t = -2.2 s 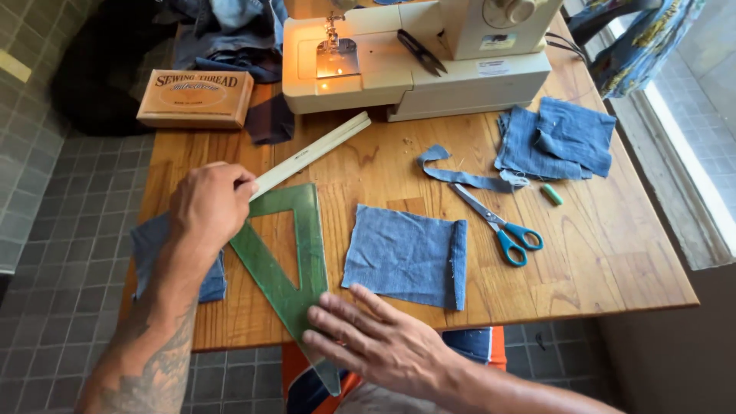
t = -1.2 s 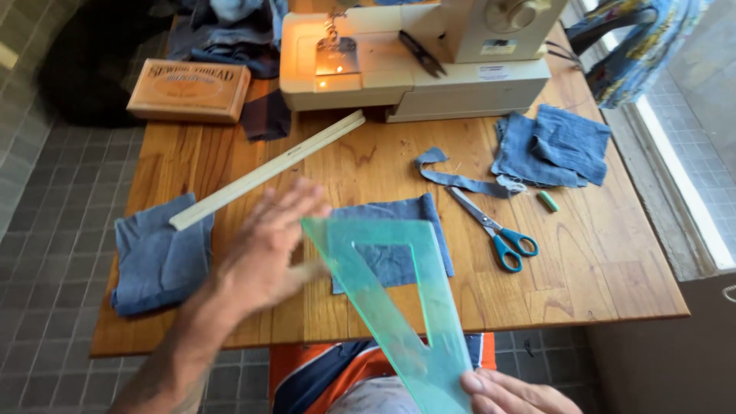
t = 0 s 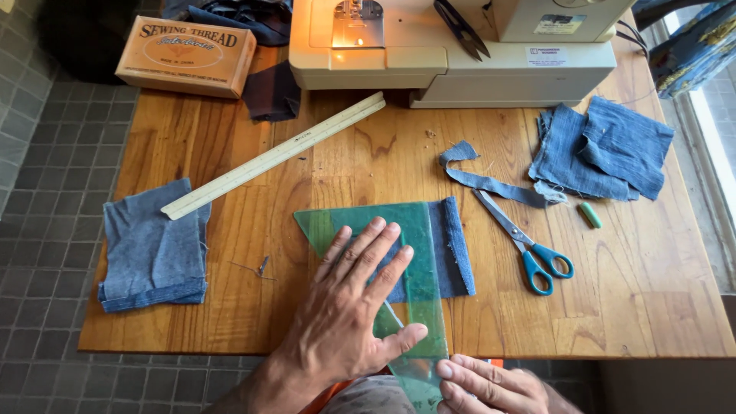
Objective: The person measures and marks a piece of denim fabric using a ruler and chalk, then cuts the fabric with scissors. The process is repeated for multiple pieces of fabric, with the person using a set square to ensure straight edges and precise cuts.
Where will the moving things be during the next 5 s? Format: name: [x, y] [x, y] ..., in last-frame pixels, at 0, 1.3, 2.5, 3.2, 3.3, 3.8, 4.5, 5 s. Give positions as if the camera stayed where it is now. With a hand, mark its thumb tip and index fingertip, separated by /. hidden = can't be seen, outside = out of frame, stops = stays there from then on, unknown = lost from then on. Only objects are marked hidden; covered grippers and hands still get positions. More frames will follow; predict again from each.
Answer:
denim piece with hemmed edge: [414, 251] [423, 252] [425, 256] [426, 256] [425, 260] [414, 248] [418, 246] [425, 236]
small green chalk: [590, 214] [590, 214] [590, 214] [441, 202] [432, 201] [435, 229] [440, 271] [443, 294]
left hand: [428, 328]/[411, 250] [431, 329]/[419, 247] [432, 331]/[423, 248] [435, 325]/[419, 234] [436, 326]/[415, 234] [439, 329]/[417, 232] [457, 299]/[424, 240] [467, 290]/[431, 253]
right hand: [445, 402]/[447, 384] [435, 404]/[440, 384] [606, 241]/[630, 217] [445, 207]/[445, 198] [437, 204]/[435, 198] [441, 283]/[440, 272] [445, 267]/[441, 271] [444, 284]/[438, 294]

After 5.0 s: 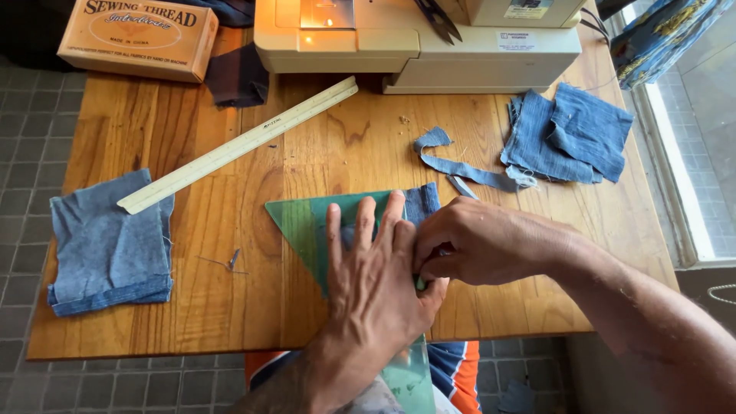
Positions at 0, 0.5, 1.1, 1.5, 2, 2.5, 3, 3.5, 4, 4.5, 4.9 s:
green transparent set square: [368, 265] [366, 265] [370, 264] [368, 270] [371, 274] [372, 279] [281, 277] [274, 279] stops
denim piece with hemmed edge: [403, 224] [408, 241] [408, 226] [410, 237] [414, 241] [410, 236] [377, 239] [373, 240] [359, 224] [365, 216] [355, 224]
small green chalk: [421, 282] [418, 280] [415, 278] hidden hidden hidden [492, 207] stops
teal-handled scissors: [462, 187] [462, 187] [462, 187] [462, 187] [462, 187] [462, 187] [462, 187] [462, 187] [504, 258] [432, 346] [414, 314]
left hand: [444, 277]/[409, 241] [444, 280]/[403, 229] [449, 280]/[409, 240] [449, 279]/[397, 199] [450, 281]/[401, 209] [450, 289]/[401, 204] [359, 286]/[310, 188] [383, 235]/[364, 225] [388, 212]/[384, 204] [386, 209]/[397, 196] [384, 231]/[384, 204]
right hand: [422, 272]/[417, 282] [416, 214]/[417, 215] [427, 264]/[415, 273] [420, 141]/[418, 138] [416, 184]/[415, 185] [514, 192]/[521, 178] [442, 264]/[439, 235] [511, 278]/[521, 229] [516, 289]/[521, 240] [453, 399]/[415, 356] [438, 361]/[409, 311]

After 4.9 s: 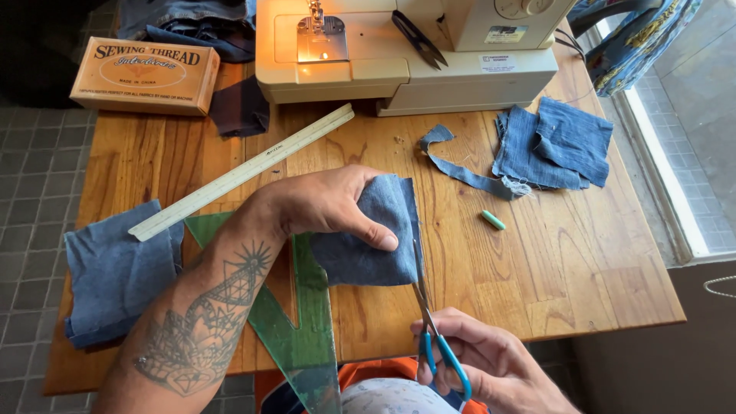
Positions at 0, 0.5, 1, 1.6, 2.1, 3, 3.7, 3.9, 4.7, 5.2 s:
denim piece with hemmed edge: [366, 244] [368, 246] [364, 249] [368, 250] [365, 255] [364, 255] [361, 265] stops
teal-handled scissors: [430, 328] [425, 324] [416, 314] [412, 306] [408, 302] [407, 304] [398, 308] [396, 302] [399, 295] [396, 287]
left hand: [394, 249]/[391, 223] [394, 246]/[389, 218] [395, 254]/[387, 223] [393, 258]/[393, 228] [392, 264]/[395, 234] [383, 253]/[384, 219] [386, 260]/[366, 200] [385, 266]/[372, 206] [389, 243]/[373, 193] [389, 246]/[375, 194]
right hand: [456, 372]/[423, 325] [446, 371]/[423, 328] [440, 362]/[411, 318] [428, 356]/[404, 313] [425, 351]/[408, 308] [422, 350]/[406, 310] [415, 352]/[395, 312] [419, 349]/[398, 306] [421, 347]/[400, 305] [420, 340]/[401, 294]

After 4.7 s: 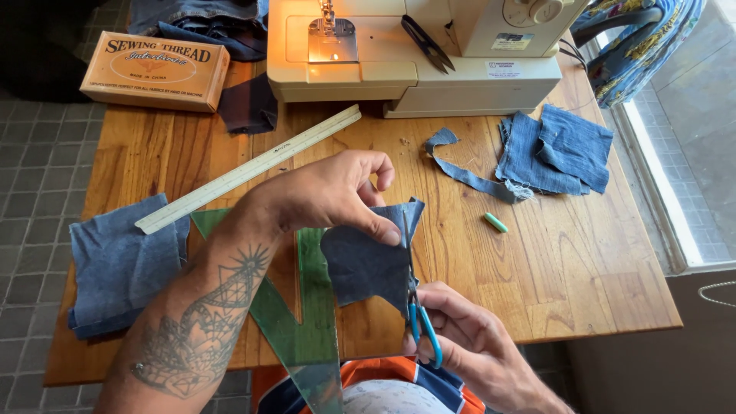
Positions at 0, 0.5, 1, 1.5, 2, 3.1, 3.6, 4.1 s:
denim piece with hemmed edge: [370, 259] [368, 259] [371, 260] [368, 261] [365, 263] [371, 267] [394, 250] [382, 224]
teal-handled scissors: [414, 287] [413, 281] [412, 283] [410, 279] [409, 280] [462, 258] [468, 247] hidden
narrow denim hem strip: hidden hidden hidden hidden hidden [405, 237] [443, 214] [369, 148]
left hand: [395, 241]/[381, 193] [396, 244]/[383, 194] [396, 234]/[374, 185] [392, 240]/[378, 188] [390, 243]/[410, 220] [392, 240]/[406, 220] [406, 193]/[413, 201] [419, 93]/[364, 95]
right hand: [427, 344]/[406, 303] [426, 337]/[407, 292] [426, 340]/[403, 296] [419, 333]/[401, 288] [421, 333]/[401, 291] [461, 305]/[459, 246] [474, 265]/[471, 237] [400, 212]/[409, 213]

